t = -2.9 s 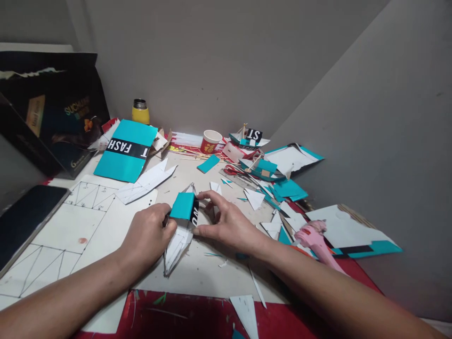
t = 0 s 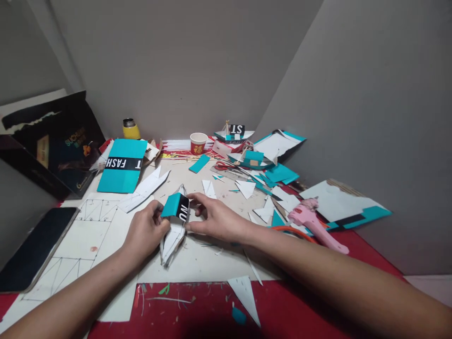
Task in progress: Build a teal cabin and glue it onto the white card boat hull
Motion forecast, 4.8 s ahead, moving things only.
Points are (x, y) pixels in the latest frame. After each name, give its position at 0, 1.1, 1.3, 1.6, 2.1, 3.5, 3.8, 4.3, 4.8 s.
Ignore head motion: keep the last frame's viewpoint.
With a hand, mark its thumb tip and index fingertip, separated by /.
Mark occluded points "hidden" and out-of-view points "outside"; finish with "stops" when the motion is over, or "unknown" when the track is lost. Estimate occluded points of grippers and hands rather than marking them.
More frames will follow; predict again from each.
folded teal and black card cabin: (177, 207) (181, 216) (181, 217) (181, 217) (189, 180) (239, 192) (235, 198) (231, 201) (228, 198)
white card boat hull: (173, 235) (173, 239) (172, 240) (171, 239) (174, 224) hidden (227, 177) stops
left hand: (164, 221)/(164, 218) (163, 224)/(167, 220) (162, 225)/(167, 221) (163, 225)/(168, 219) (166, 219)/(165, 213) (233, 206)/(210, 177) (230, 211)/(216, 182) (218, 202)/(206, 186) (223, 203)/(216, 206)
right hand: (188, 228)/(184, 200) (195, 210)/(201, 218) (194, 211)/(200, 218) (192, 211)/(197, 217) (202, 183)/(207, 189) (252, 213)/(243, 181) (251, 217)/(243, 186) (245, 213)/(236, 191) (243, 211)/(232, 190)

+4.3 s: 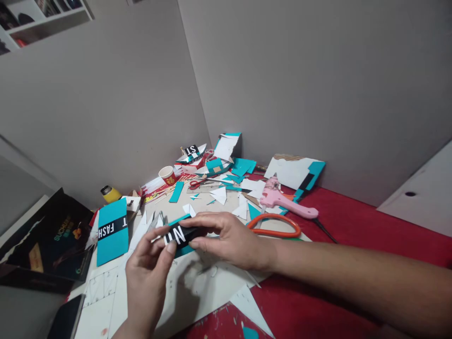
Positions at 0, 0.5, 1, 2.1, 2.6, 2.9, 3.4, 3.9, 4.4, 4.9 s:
folded teal and black card cabin: (181, 235) (181, 232) (179, 236) (144, 213) (144, 212) (144, 213) (140, 214) (145, 213) (147, 217) (148, 224)
large scissors with green and orange handles: (258, 224) (258, 224) (258, 224) hidden (251, 230) (245, 257) (214, 265) (213, 264) (211, 271) (229, 244)
left hand: (171, 241)/(165, 230) (179, 238)/(181, 241) (177, 233)/(179, 233) (145, 226)/(146, 225) (140, 226)/(146, 223) (140, 227)/(142, 227) (138, 228)/(146, 231) (147, 231)/(155, 233) (151, 233)/(154, 240) (137, 228)/(134, 233)

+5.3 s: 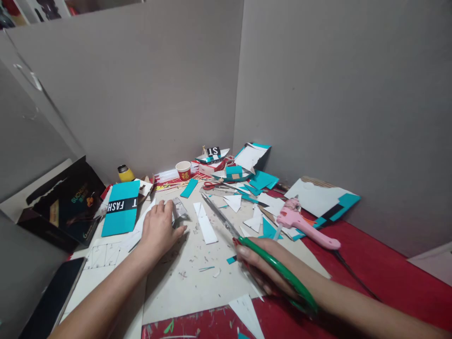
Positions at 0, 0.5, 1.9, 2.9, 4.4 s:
folded teal and black card cabin: (177, 211) (168, 200) (230, 209) (228, 219) (188, 188)
large scissors with green and orange handles: (242, 240) (233, 232) (271, 204) (257, 217) (236, 249)
left hand: (182, 226)/(174, 204) (175, 212)/(168, 202) (224, 224)/(219, 222) (223, 233)/(219, 238) (184, 198)/(179, 210)
right hand: (234, 245)/(248, 266) (226, 233)/(232, 252) (247, 217)/(250, 213) (235, 232)/(241, 221) (228, 261)/(242, 268)

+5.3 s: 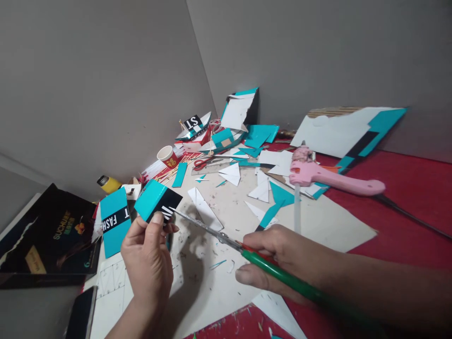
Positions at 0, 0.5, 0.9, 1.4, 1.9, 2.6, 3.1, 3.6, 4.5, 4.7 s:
left hand: (159, 212)/(159, 222) (159, 212)/(158, 221) (168, 215)/(169, 220) (166, 216)/(167, 216) (164, 212)/(163, 219) (167, 214)/(163, 214) (169, 215)/(164, 214) (166, 215)/(162, 216) (166, 218)/(162, 219) (166, 217)/(163, 220)
right hand: (232, 281)/(269, 273) (237, 281)/(271, 269) (237, 274)/(260, 271) (236, 275)/(268, 270) unknown

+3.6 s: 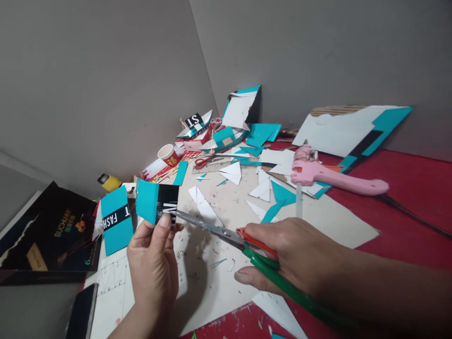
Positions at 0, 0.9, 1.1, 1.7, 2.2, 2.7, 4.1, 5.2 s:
folded teal and black card cabin: (157, 202) (156, 202) (158, 203) (158, 204) (158, 204) (156, 201) (165, 204) (142, 196)
left hand: (166, 214)/(161, 215) (166, 217)/(162, 218) (166, 216)/(163, 219) (171, 215)/(166, 224) (168, 217)/(164, 230) (167, 215)/(164, 219) (175, 217)/(171, 218) (148, 208)/(144, 208)

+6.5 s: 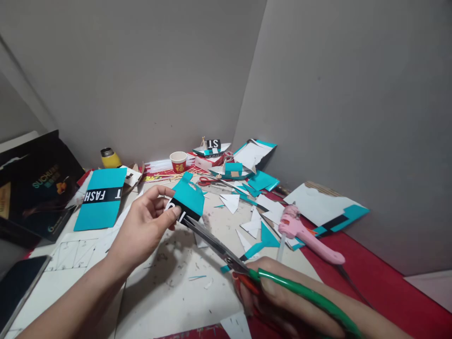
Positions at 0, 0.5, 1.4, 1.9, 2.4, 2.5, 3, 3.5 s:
folded teal and black card cabin: (187, 200) (185, 198) (183, 199) (182, 196) (182, 194) (180, 193) (183, 198) (185, 201)
large scissors with green and orange handles: (249, 273) (244, 272) (237, 276) (240, 280) (239, 277) (240, 280) (237, 277) (237, 272)
left hand: (184, 207)/(179, 199) (183, 210)/(176, 199) (183, 207)/(174, 195) (181, 209)/(175, 190) (180, 208)/(175, 191) (180, 206)/(172, 190) (185, 212)/(175, 195) (194, 220)/(183, 201)
right hand: (260, 278)/(254, 313) (254, 280)/(253, 311) (248, 274)/(240, 323) (253, 286)/(236, 320) (249, 276)/(238, 320) (252, 283)/(237, 321) (248, 287)/(233, 312) (242, 281)/(242, 304)

